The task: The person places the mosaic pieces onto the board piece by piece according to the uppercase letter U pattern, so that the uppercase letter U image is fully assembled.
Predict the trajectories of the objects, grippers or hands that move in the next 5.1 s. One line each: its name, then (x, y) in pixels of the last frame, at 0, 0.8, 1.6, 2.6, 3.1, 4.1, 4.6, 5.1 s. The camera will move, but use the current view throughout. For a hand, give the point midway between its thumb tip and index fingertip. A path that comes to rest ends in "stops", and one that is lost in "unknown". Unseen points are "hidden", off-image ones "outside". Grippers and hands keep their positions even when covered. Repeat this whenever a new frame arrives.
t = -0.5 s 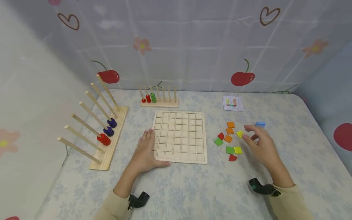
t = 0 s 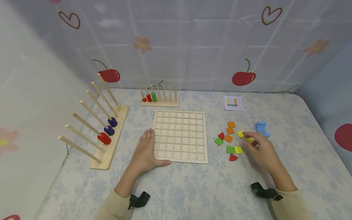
yellow square tile: (239, 150) (238, 150) (236, 139) (185, 118) (169, 118) (166, 118) stops
right hand: (244, 138) (238, 149) (236, 140) (185, 118) (170, 118) (167, 118) (166, 119) (173, 121)

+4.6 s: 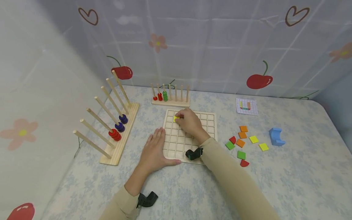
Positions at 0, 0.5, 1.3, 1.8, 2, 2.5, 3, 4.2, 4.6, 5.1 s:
yellow square tile: (254, 139) (254, 139) (254, 139) (254, 139) (253, 139) (255, 139) (253, 139) (229, 124) (198, 122) (178, 123)
right hand: (177, 119) (183, 122) (241, 131) (254, 135) (253, 136) (252, 138) (252, 138) (230, 125) (199, 122) (178, 123)

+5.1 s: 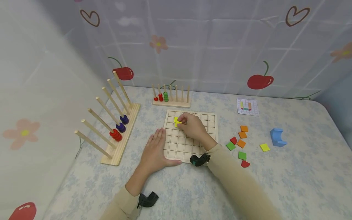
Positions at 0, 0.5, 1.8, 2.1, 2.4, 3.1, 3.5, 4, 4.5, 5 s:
yellow square tile: (265, 147) (265, 147) (265, 147) (265, 147) (265, 147) (265, 146) (265, 147) (263, 148) (261, 150) (241, 138)
right hand: (179, 123) (176, 125) (222, 131) (244, 138) (262, 143) (267, 146) (265, 147) (263, 148) (261, 150) (240, 139)

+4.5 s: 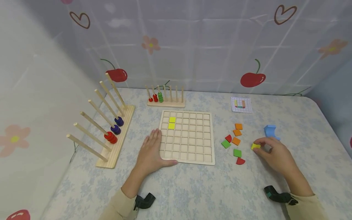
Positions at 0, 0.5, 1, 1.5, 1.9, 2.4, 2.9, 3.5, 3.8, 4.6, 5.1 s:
yellow square tile: (255, 147) (235, 136) (186, 130) (172, 128) (170, 131) stops
red quarter-circle tile: (229, 138) (229, 138) (229, 138) (229, 138) (229, 138) (229, 138) (229, 138) (229, 138) (231, 138) (224, 134) (213, 130)
right hand: (255, 147) (235, 136) (186, 131) (173, 129) (171, 132) (180, 132) (219, 134) (229, 138) (230, 139) (225, 136) (211, 132)

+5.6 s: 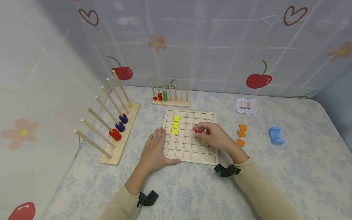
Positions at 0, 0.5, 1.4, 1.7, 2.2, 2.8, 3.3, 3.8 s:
red quarter-circle tile: (198, 131) (176, 132) (175, 136) stops
right hand: (195, 133) (174, 134) (173, 138) (174, 140) (177, 140) (201, 137) (225, 140) (230, 144)

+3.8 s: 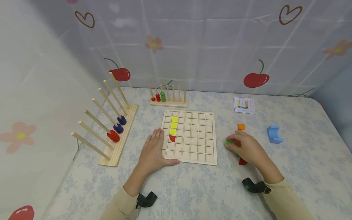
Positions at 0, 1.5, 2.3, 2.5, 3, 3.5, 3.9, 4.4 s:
green square tile: (227, 143) (192, 138) (179, 137) stops
right hand: (228, 143) (192, 138) (179, 138) (180, 139) (181, 141) (198, 139) (224, 143) (238, 148)

